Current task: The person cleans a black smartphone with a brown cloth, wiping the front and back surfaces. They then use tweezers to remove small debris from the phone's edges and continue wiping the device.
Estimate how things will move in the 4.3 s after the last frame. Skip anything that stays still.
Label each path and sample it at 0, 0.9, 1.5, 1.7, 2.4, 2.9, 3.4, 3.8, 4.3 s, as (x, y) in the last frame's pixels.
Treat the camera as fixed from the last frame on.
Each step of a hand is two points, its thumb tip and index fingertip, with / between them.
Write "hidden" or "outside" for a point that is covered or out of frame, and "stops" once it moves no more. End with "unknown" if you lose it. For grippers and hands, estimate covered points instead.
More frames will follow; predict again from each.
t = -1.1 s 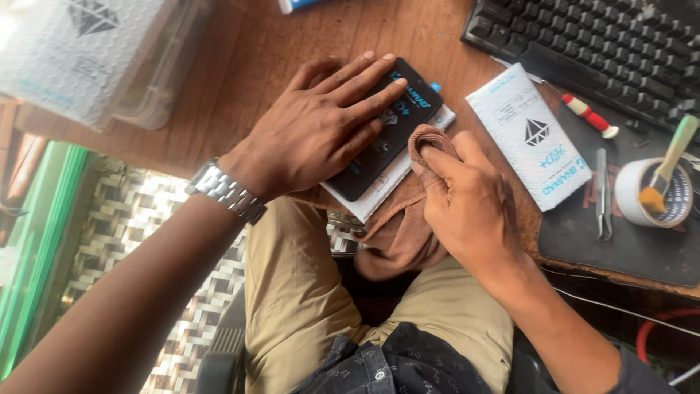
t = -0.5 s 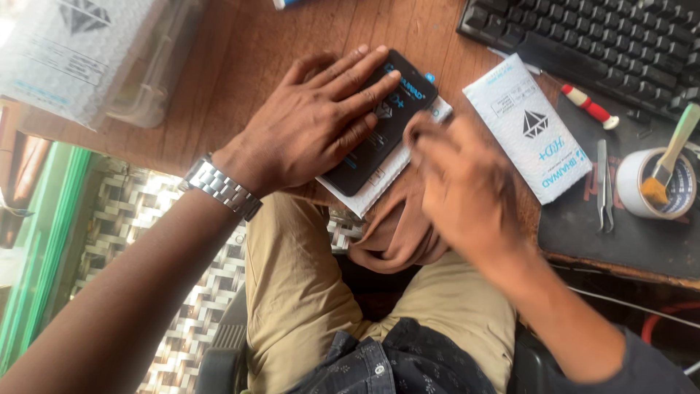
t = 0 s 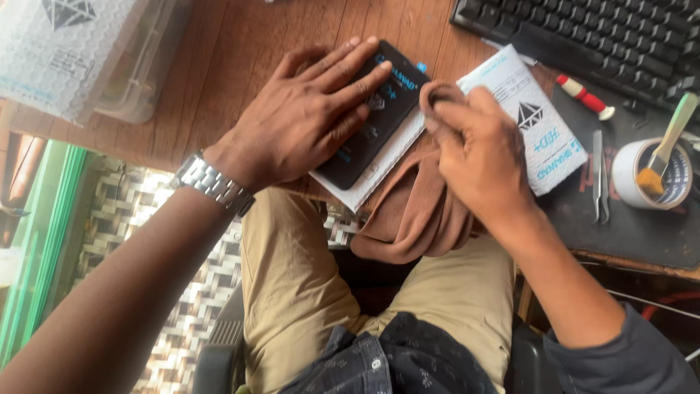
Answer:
black smartphone: (370, 115) (370, 114) (363, 114) (360, 109) (350, 91) stops
brown cloth: (413, 197) (407, 228) (423, 241) (417, 239) (407, 223) (393, 213) (367, 210) (371, 211) (379, 215)
left hand: (365, 113)/(390, 64) (356, 109)/(365, 49) (385, 125)/(393, 37) (393, 131)/(401, 50) (384, 96)/(395, 51) (381, 94)/(394, 53) stops
right hand: (431, 135)/(427, 116) (429, 180)/(418, 164) (423, 212)/(423, 175) (416, 216)/(418, 188) (421, 196)/(403, 177) (405, 196)/(390, 184) (374, 199)/(360, 187) (374, 199)/(364, 186) (393, 199)/(377, 189)

